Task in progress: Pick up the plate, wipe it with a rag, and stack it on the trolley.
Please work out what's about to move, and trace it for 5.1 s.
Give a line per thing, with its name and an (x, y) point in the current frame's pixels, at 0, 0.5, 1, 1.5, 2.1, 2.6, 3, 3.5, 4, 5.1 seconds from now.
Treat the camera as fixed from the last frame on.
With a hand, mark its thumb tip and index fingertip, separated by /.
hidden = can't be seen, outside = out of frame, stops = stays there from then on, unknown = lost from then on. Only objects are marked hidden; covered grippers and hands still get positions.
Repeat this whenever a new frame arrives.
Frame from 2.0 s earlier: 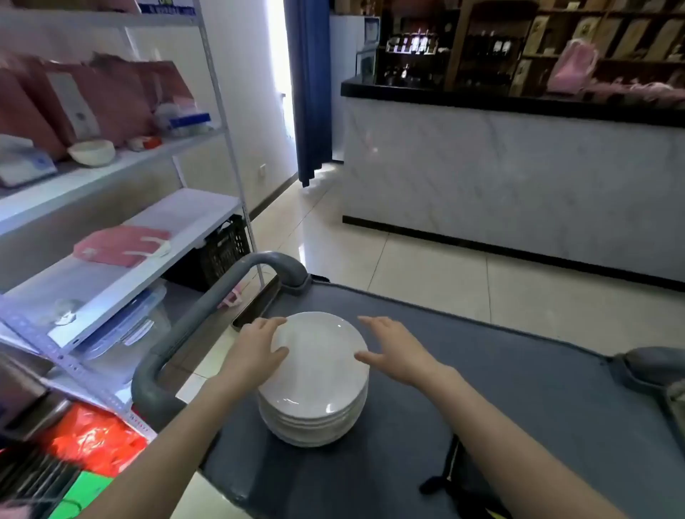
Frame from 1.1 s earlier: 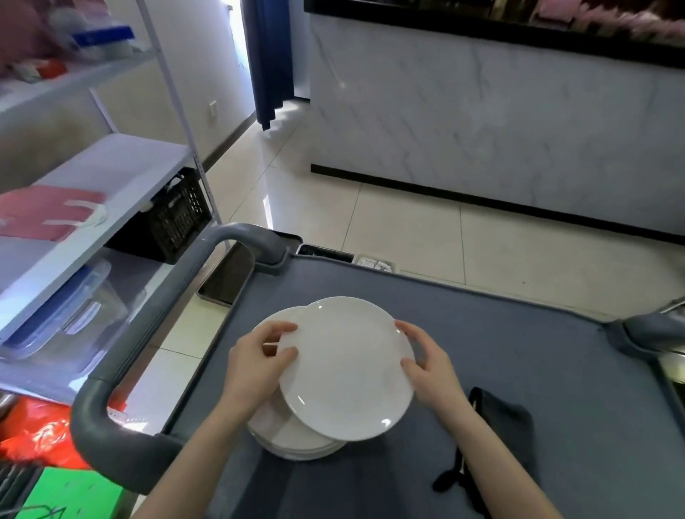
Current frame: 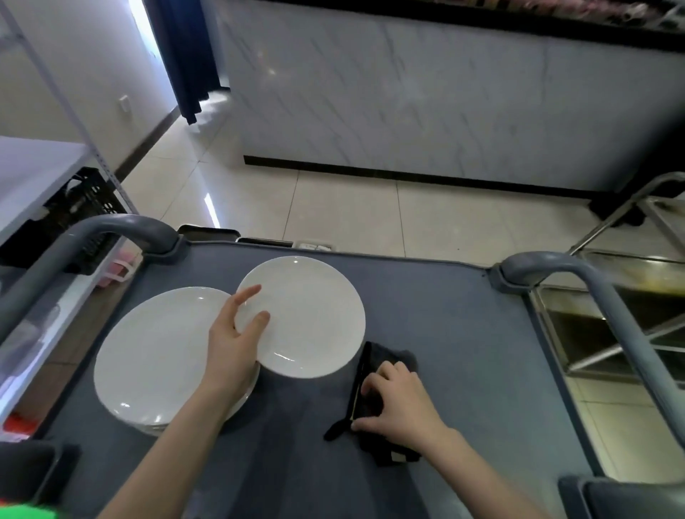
white round plate: (300, 317) (304, 322) (311, 312) (342, 278) (346, 314) (331, 317) (341, 334) (338, 338) (326, 341) (331, 348)
dark gray and yellow rag: (383, 405) (382, 403) (399, 375) (388, 324) (389, 320) (380, 322) (364, 310) (366, 297) (333, 325) (376, 317)
left hand: (264, 313)/(261, 287) (266, 316)/(263, 291) (272, 301)/(263, 267) (285, 263)/(279, 232) (287, 279)/(287, 242) (264, 279)/(268, 252) (279, 286)/(290, 261) (275, 286)/(287, 265) (258, 287)/(271, 265) (273, 294)/(284, 276)
right hand: (351, 424)/(364, 394) (379, 415)/(381, 413) (445, 333)/(441, 335) (399, 292)/(395, 291) (350, 289)/(350, 245) (360, 360)/(349, 311) (302, 355)/(286, 304) (360, 320)/(353, 274) (323, 418)/(298, 372) (380, 382)/(362, 342)

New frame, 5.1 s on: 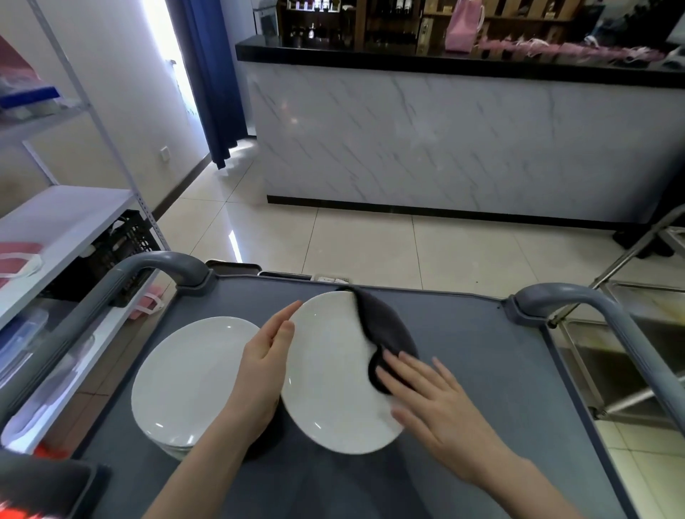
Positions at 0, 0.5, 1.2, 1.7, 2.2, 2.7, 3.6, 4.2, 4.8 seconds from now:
white round plate: (346, 372) (355, 373) (349, 379) (364, 378) (367, 380) (376, 380) (359, 390) (360, 385) (359, 375)
dark gray and yellow rag: (389, 345) (414, 346) (415, 374) (413, 371) (388, 390) (384, 370) (385, 360) (382, 364) (377, 391)
left hand: (293, 322)/(303, 305) (307, 340)/(314, 311) (328, 345)/(347, 327) (332, 364)/(339, 347) (351, 364)/(367, 352) (348, 368)/(361, 360) (351, 362)/(351, 358) (354, 360)/(355, 359) (348, 346)/(357, 349)
right hand: (393, 407)/(375, 368) (402, 343)/(413, 322) (401, 353)/(396, 342) (407, 354)/(398, 343) (400, 364)/(384, 347) (414, 370)/(397, 351) (388, 373)/(375, 354) (388, 371)/(375, 353) (386, 362)/(371, 343)

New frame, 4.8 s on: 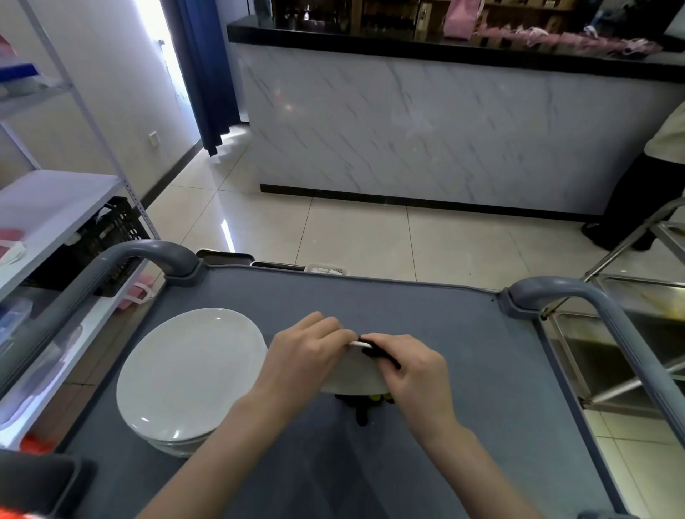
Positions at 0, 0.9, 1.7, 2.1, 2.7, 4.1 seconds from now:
dark gray and yellow rag: (370, 385) (388, 389) (387, 392) (387, 393) (387, 395) (373, 387)
left hand: (342, 340)/(351, 342) (307, 345)/(312, 340) (323, 335)/(327, 340) (310, 344)/(317, 342) (312, 346)/(315, 342) (347, 341)/(350, 343)
right hand: (380, 355)/(365, 337) (396, 348)/(386, 332) (389, 349)/(377, 332) (392, 353)/(383, 334) (393, 352)/(384, 334) (379, 354)/(364, 335)

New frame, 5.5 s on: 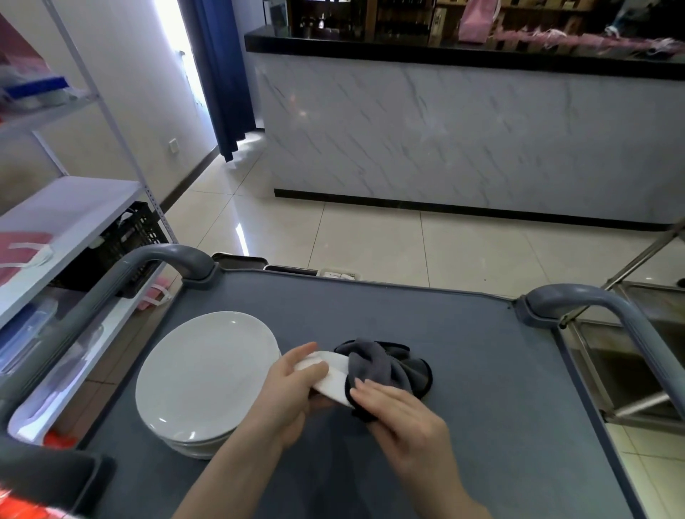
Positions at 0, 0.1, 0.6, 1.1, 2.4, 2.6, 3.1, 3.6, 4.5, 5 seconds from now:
white round plate: (345, 379) (342, 379) (346, 371) (339, 369) (349, 375) (338, 378) (336, 361) (319, 343) (294, 334) (364, 329)
dark gray and yellow rag: (385, 370) (385, 373) (378, 354) (377, 363) (367, 343) (361, 354) (377, 335) (368, 372) (369, 389) (369, 389)
left hand: (324, 368)/(321, 347) (321, 370)/(319, 341) (325, 377)/(311, 319) (310, 369)/(301, 314) (311, 352)/(303, 308) (296, 352)/(293, 309) (294, 343)/(290, 299) (282, 332)/(267, 298) (249, 323)/(238, 300) (306, 315)/(308, 295)
right hand: (371, 411)/(355, 388) (375, 401)/(363, 381) (339, 359)/(324, 324) (344, 392)/(325, 354) (326, 360)/(309, 324) (338, 404)/(317, 365) (377, 346)/(376, 306) (318, 406)/(318, 357) (354, 371)/(350, 336) (418, 314)/(411, 319)

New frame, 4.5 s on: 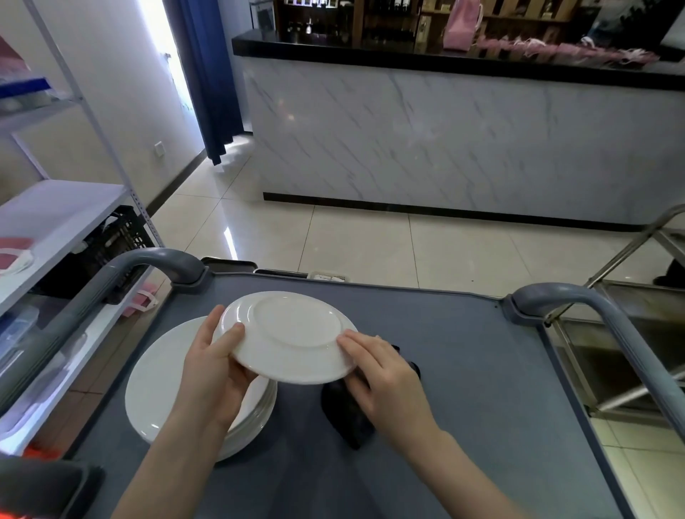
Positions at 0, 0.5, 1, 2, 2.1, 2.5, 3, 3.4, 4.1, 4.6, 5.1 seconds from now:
white round plate: (287, 336) (357, 329) (446, 359) (506, 408) stops
white round plate: (198, 382) (198, 382) (198, 382) (198, 382) (198, 382) (198, 382) (198, 382) (231, 384) (262, 349) (321, 333) (294, 338)
dark gray and yellow rag: (361, 401) (361, 401) (361, 401) (361, 401) (361, 401) (361, 401) (361, 401) (361, 401) (361, 401) (361, 401) (365, 386)
left hand: (242, 325)/(230, 303) (299, 317)/(301, 297) (380, 340)/(394, 317) (448, 390)/(470, 371) (448, 390)/(472, 372) (422, 355)/(433, 346) (195, 358)/(204, 344) (131, 401)/(132, 370) (170, 356)/(167, 333) (263, 341)/(268, 317) (248, 340)/(253, 318)
right hand: (347, 371)/(344, 337) (409, 313)/(402, 318) (503, 366)/(508, 341) (566, 435)/(558, 401) (564, 435)/(560, 401) (503, 389)/(498, 364) (285, 363)/(278, 343) (257, 366)/(256, 338) (291, 340)/(271, 312) (360, 327)/(357, 301) (340, 451)/(342, 414)

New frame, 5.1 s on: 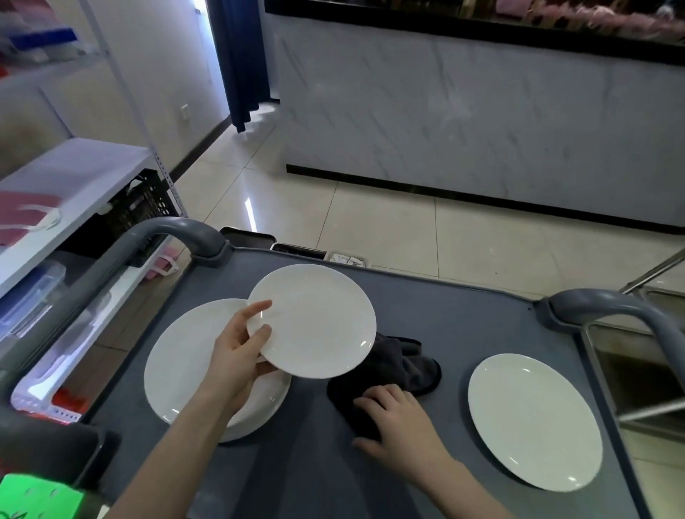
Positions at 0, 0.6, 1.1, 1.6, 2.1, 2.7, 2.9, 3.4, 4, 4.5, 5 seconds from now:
white round plate: (311, 321) (303, 327) (340, 319) (353, 356) (350, 354) (338, 348) (344, 346) (332, 354) (339, 366) (343, 361) (328, 351)
dark gray and yellow rag: (383, 380) (401, 367) (376, 359) (385, 333) (375, 357) (360, 357) (380, 378) (356, 361) (356, 353) (387, 358) (372, 373)
left hand: (266, 325)/(273, 302) (255, 332)/(258, 306) (283, 320)/(284, 290) (295, 342)/(297, 308) (296, 338)/(296, 300) (279, 328)/(280, 294) (287, 330)/(288, 290) (267, 334)/(268, 294) (283, 347)/(281, 308) (296, 348)/(287, 301) (275, 344)/(276, 299)
right hand: (355, 447)/(358, 408) (435, 356)/(425, 362) (363, 404)/(349, 368) (366, 362)/(348, 322) (343, 386)/(327, 345) (334, 448)/(312, 401) (364, 381)/(352, 331) (321, 457)/(296, 408) (301, 413)/(280, 362) (372, 356)/(360, 311) (360, 447)/(339, 404)

